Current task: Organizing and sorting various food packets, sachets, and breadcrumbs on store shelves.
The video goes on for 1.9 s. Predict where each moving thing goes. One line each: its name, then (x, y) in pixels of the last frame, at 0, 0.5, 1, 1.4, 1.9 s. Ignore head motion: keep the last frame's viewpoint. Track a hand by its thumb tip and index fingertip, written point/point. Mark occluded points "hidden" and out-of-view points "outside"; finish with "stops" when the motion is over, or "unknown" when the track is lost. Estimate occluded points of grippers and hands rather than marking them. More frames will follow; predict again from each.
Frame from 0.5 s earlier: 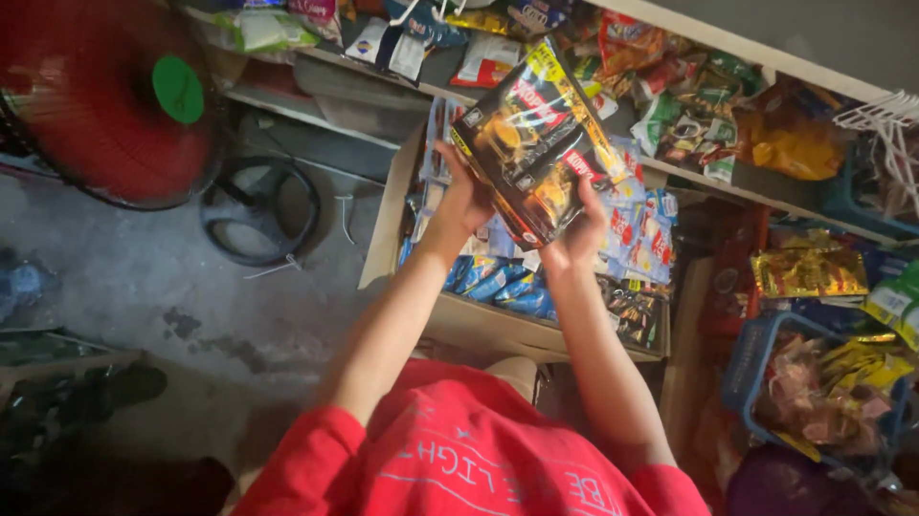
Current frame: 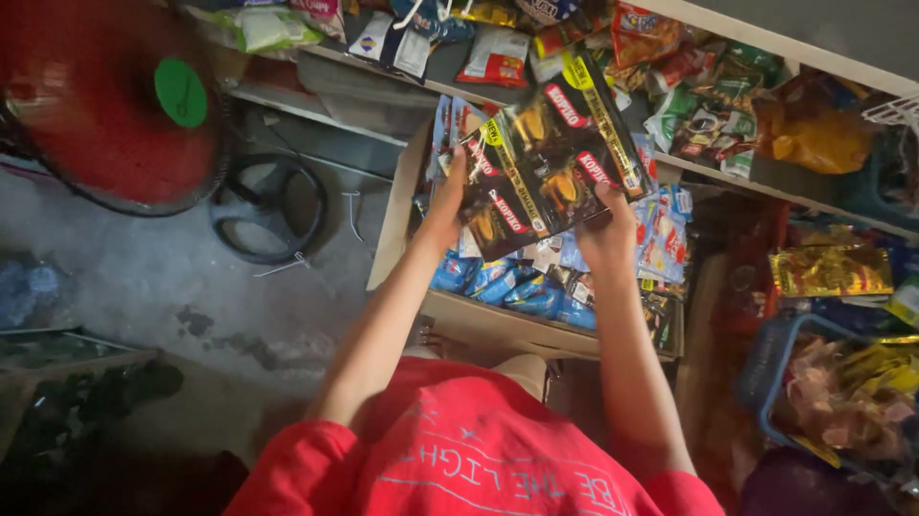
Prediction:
black Kopiko coffee sachet strip: (549, 155) (521, 151) (514, 147) (535, 143) (559, 126)
left hand: (458, 149)/(476, 157) (515, 216)/(495, 156) (501, 209)/(488, 154) (511, 189)/(473, 126) (524, 83)/(499, 27)
right hand: (604, 185)/(600, 160) (560, 191)/(586, 156) (540, 188)/(595, 149) (566, 153)/(586, 144) (625, 142)/(603, 123)

